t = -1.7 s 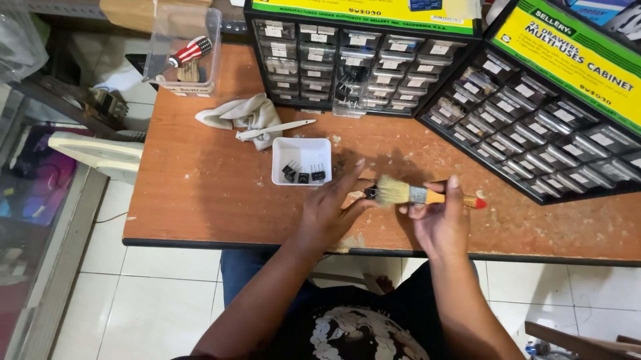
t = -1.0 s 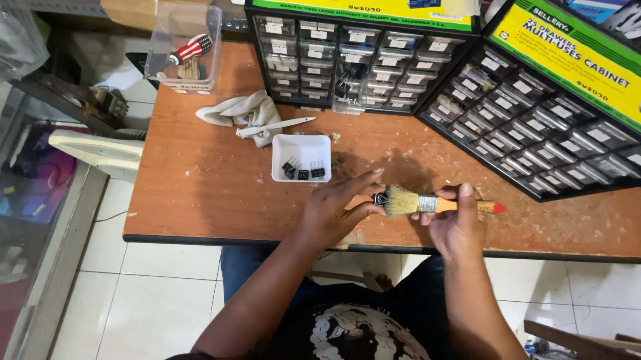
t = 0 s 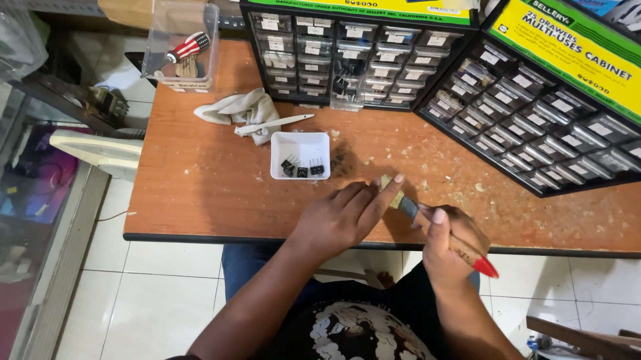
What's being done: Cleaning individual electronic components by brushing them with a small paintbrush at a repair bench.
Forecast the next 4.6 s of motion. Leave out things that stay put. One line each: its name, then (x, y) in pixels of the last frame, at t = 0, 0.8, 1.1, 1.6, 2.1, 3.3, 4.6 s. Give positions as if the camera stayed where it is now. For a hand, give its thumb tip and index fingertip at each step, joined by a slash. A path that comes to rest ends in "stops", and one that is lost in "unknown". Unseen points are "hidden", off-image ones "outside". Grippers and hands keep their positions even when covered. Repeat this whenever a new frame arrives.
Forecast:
wooden paintbrush with red tip: (433, 224) (436, 203) (452, 206) (443, 205) (445, 217) (468, 213) (464, 220)
black component with metal leads: hidden hidden (365, 179) hidden hidden (374, 193) (388, 205)
left hand: (372, 194)/(401, 181) (359, 190)/(377, 171) (367, 182)/(366, 160) (376, 185)/(395, 172) (378, 186)/(398, 175) (354, 202)/(373, 162) (381, 210)/(383, 181)
right hand: (437, 210)/(425, 219) (431, 185)/(428, 203) (468, 188)/(447, 201) (462, 191)/(439, 192) (461, 200)/(438, 207) (472, 201)/(457, 199) (485, 206)/(468, 216)

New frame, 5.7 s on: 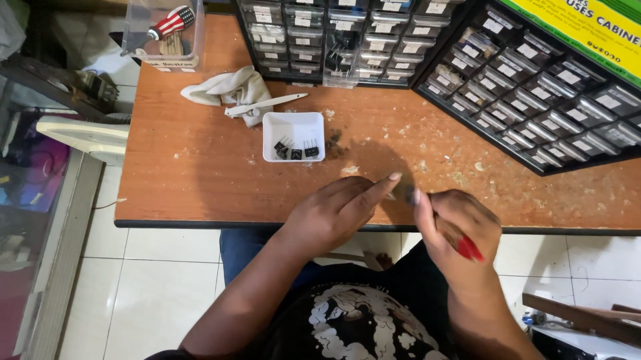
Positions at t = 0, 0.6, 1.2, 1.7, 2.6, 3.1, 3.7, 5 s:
wooden paintbrush with red tip: (434, 217) (462, 187) (444, 164) (441, 166) (435, 168) (432, 168) (432, 167) (437, 157)
black component with metal leads: hidden (367, 172) (304, 95) (340, 53) hidden hidden hidden hidden
black component with metal leads: (296, 154) (296, 154) (296, 154) (296, 154) (296, 154) (306, 147) (354, 144) (347, 130)
small white plastic tray: (293, 137) (293, 137) (293, 137) (293, 137) (293, 137) (293, 137) (293, 137) (343, 160)
left hand: (376, 203)/(390, 180) (360, 183)/(366, 161) (304, 106)/(292, 77) (354, 63)/(345, 52) (282, 157)/(280, 155) (291, 143)/(292, 141) (339, 146)/(339, 146) (337, 133)/(334, 127)
right hand: (416, 195)/(422, 220) (466, 163)/(449, 177) (450, 144)/(437, 158) (445, 149)/(436, 160) (438, 148)/(427, 159) (435, 150)/(425, 161) (434, 148)/(424, 159) (449, 135)/(430, 145)

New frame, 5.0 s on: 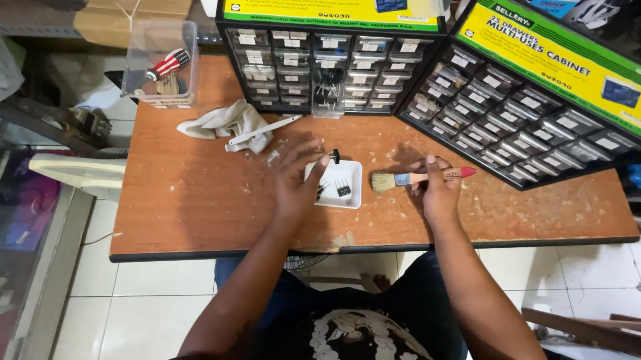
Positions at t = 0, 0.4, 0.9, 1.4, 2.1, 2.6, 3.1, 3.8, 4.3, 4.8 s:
wooden paintbrush with red tip: (422, 177) (430, 172) (429, 144) (417, 140) (414, 133) (420, 141) (404, 145) (412, 145) (410, 130) (438, 129)
black component with metal leads: (335, 156) (322, 135) (358, 126) (360, 115) (360, 118) (362, 122) (357, 121) (360, 120) (365, 132) (362, 119)
small white plastic tray: (334, 184) (348, 179) stops
left hand: (326, 158)/(324, 153) (314, 137)/(317, 138) (352, 128)/(348, 126) (352, 118)/(352, 121) (351, 116)/(352, 123) (353, 120)/(357, 126) (353, 119)/(356, 125) (352, 119)/(354, 123) (359, 129)/(360, 132) (348, 128)/(356, 122)
right hand: (431, 156)/(415, 166) (448, 148)/(422, 159) (448, 124)/(422, 131) (427, 132)/(416, 131) (433, 119)/(408, 125) (433, 161)/(419, 137) (414, 154)/(398, 145) (419, 143)/(412, 143) (409, 127)/(400, 121) (467, 145)/(435, 115)

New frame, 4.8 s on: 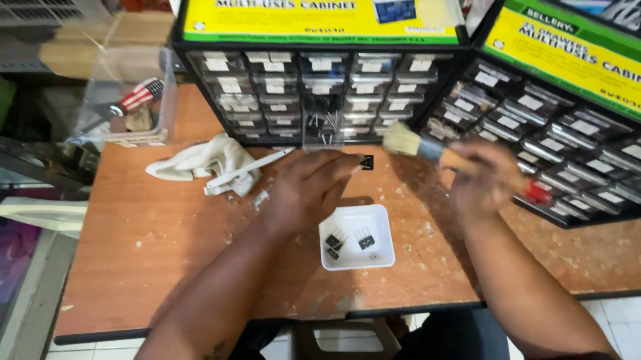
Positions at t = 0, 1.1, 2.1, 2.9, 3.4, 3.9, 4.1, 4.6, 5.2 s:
wooden paintbrush with red tip: (463, 164) (415, 195) (428, 172) (429, 175) (425, 184) (429, 175) (435, 180) (430, 197) (462, 177)
black component with metal leads: (367, 162) (372, 176) (384, 183) (377, 183) (382, 191) (380, 182) (380, 183) (378, 181) (375, 174)
left hand: (349, 169)/(359, 163) (361, 179)/(364, 170) (380, 196)/(372, 161) (378, 188)/(377, 161) (381, 199)/(385, 175) (378, 194)/(378, 173) (379, 186)/(378, 179) (372, 182)/(377, 177) (375, 188)/(373, 165)
right hand: (505, 186)/(456, 145) (367, 200)/(375, 166) (387, 197)/(386, 170) (385, 196)/(391, 167) (382, 201)/(383, 186) (382, 189)/(390, 163) (386, 190)/(393, 172) (381, 179)/(392, 176) (530, 169)/(463, 144)

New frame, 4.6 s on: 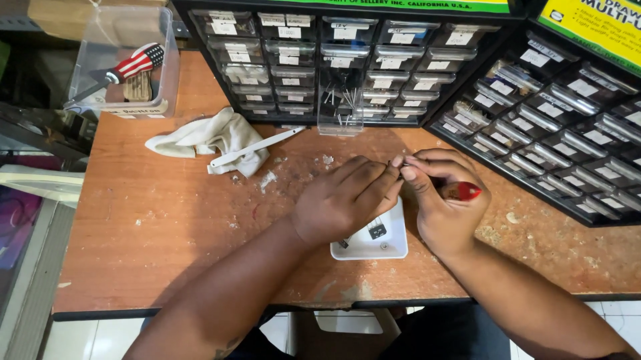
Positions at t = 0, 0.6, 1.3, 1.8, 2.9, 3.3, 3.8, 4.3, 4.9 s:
wooden paintbrush with red tip: (453, 190) (492, 170) (489, 175) (477, 168) (465, 168) (489, 191) (462, 191) (484, 193) (479, 179)
black component with metal leads: (398, 170) (394, 163) (382, 159) (378, 158) (371, 158) (372, 160) (373, 163) (376, 164) (384, 159)
left hand: (392, 172)/(398, 167) (393, 178)/(392, 152) (383, 172)/(390, 158) (380, 172)/(381, 159) (375, 168)/(375, 160) (377, 172)/(377, 161) (378, 174)/(382, 156) (377, 175)/(382, 162) (388, 173)/(388, 152)
right hand: (399, 167)/(411, 165) (576, 166)/(496, 133) (545, 181)/(497, 172) (504, 169)/(487, 172) (479, 168)/(461, 165) (518, 222)/(491, 191) (493, 207)/(452, 189) (530, 224)/(477, 187) (495, 140)/(468, 177)

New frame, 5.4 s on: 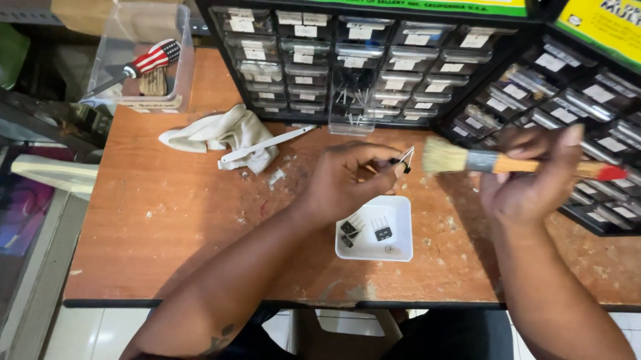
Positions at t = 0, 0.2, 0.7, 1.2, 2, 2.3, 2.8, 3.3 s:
wooden paintbrush with red tip: (519, 164) (501, 178) (494, 168) (488, 187) (482, 192) (486, 192) (471, 201) (482, 184)
black component with metal leads: (401, 164) (398, 161) (397, 164) (399, 158) (397, 163) (394, 162) (392, 164) (387, 162)
right hand: (579, 135)/(521, 164) (529, 139)/(496, 178) (537, 133)/(494, 161) (523, 153)/(482, 185) (525, 180)/(473, 191) (530, 179)/(475, 189) (501, 177)/(456, 197) (528, 176)/(478, 179)

